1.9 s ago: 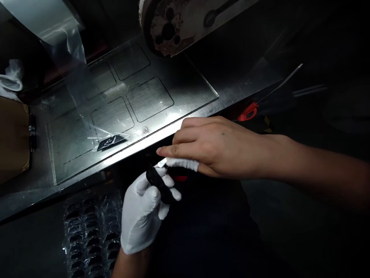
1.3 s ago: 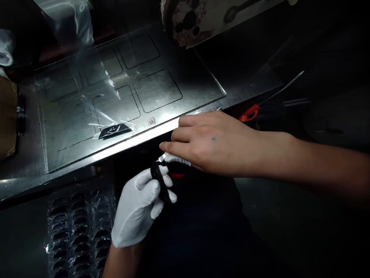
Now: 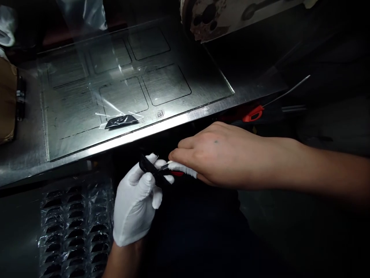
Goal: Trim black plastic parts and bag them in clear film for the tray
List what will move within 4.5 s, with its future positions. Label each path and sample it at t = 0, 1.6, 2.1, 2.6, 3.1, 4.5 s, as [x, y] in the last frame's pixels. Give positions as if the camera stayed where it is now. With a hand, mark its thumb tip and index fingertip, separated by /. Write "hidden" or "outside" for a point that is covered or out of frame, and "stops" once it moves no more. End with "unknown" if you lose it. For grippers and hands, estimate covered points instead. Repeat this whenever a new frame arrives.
black plastic part: [154, 172] [144, 165] [140, 164] [156, 160] [164, 158] hidden
cream-handled trimming knife: [168, 166] [171, 165] [181, 93] [193, 80] stops
orange air blow gun: [253, 114] [253, 114] [253, 114] [254, 115] [244, 167] [264, 154]
left hand: [151, 170]/[154, 157] [142, 163]/[142, 154] [140, 162]/[134, 154] unknown
right hand: [187, 160]/[185, 165] [190, 158]/[189, 164] [195, 93]/[174, 80] [240, 116]/[234, 117] [227, 177]/[233, 172] [254, 160]/[248, 154]

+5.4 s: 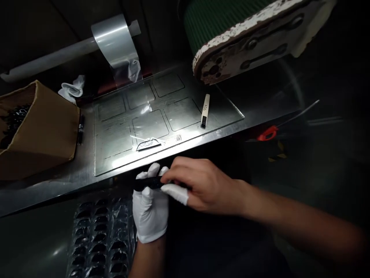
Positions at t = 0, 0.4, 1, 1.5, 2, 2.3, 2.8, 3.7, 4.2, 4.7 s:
black plastic part: [149, 183] [145, 179] [142, 134] [146, 133] stops
black plastic part: [149, 144] [149, 144] [149, 144] [149, 144] [149, 144] [149, 144] [149, 144] [153, 142] [134, 192] [147, 222]
cream-handled trimming knife: [205, 110] [205, 110] [205, 110] [208, 110] [197, 108] [187, 112] [146, 138] [192, 108] [200, 109] [200, 109]
left hand: [148, 186]/[145, 175] [150, 182]/[147, 166] [144, 158]/[139, 147] [138, 158]/[132, 146] [132, 157]/[124, 151] [121, 151]/[116, 144] [133, 142]/[135, 140] [142, 144]/[151, 138] [140, 185]/[135, 180] [136, 222]/[139, 223]
right hand: [171, 188]/[165, 184] [158, 181]/[155, 182] [156, 129]/[153, 131] [210, 110]/[209, 111] [204, 113]/[201, 100] [196, 121]/[182, 112] [155, 132]/[140, 135] [207, 111]/[192, 101] [157, 182]/[156, 180] [146, 221]/[151, 219]

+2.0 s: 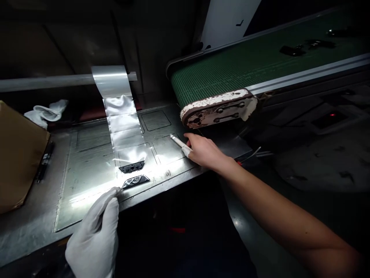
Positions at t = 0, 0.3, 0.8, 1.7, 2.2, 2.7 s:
black plastic part: [135, 182] [135, 182] [135, 182] [139, 178] [117, 252] outside
cream-handled trimming knife: [181, 144] [173, 149] [132, 173] [176, 144] [183, 145] [183, 145]
left hand: [117, 202]/[108, 194] [103, 194]/[97, 184] [117, 180]/[119, 177] [128, 182]/[139, 174] [125, 239]/[121, 234] outside
right hand: [187, 149]/[184, 138] [182, 158]/[170, 149] [144, 169]/[126, 170] [190, 148]/[177, 138] [148, 235]/[145, 229] outside

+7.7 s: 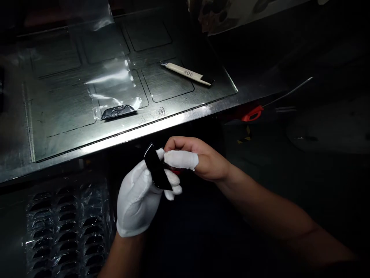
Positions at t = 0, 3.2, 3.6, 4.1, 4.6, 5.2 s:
black plastic part: [157, 168] [145, 169] [116, 193] [140, 190] [140, 190] [141, 185]
cream-handled trimming knife: [186, 73] [177, 72] [138, 172] [157, 172] stops
left hand: [147, 168]/[162, 153] [144, 171]/[138, 151] [102, 204]/[122, 164] [124, 206]/[145, 163] [127, 202]/[145, 163] [132, 191]/[151, 163]
right hand: [165, 157]/[169, 160] [187, 78]/[173, 68] [152, 181]/[137, 181] [174, 219]/[156, 176] [175, 200]/[165, 173] [164, 195]/[170, 172]

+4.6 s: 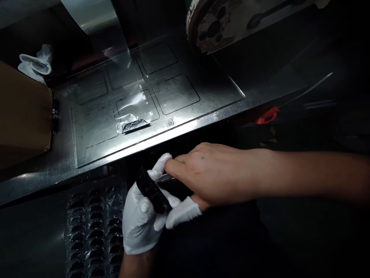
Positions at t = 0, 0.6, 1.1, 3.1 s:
black plastic part: [153, 191] [154, 186] [166, 175] [142, 182]
cream-handled trimming knife: [167, 178] [169, 178] [181, 176] [172, 176]
left hand: [143, 199]/[157, 168] [147, 191]/[162, 168] [157, 175]/[166, 160] [140, 186]/[141, 170]
right hand: [185, 202]/[175, 177] [174, 197]/[180, 177] [189, 187]/[191, 173] [183, 172]/[183, 168]

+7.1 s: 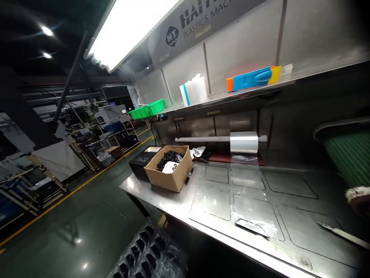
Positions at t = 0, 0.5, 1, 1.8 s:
black plastic part: hidden hidden outside [248, 209]

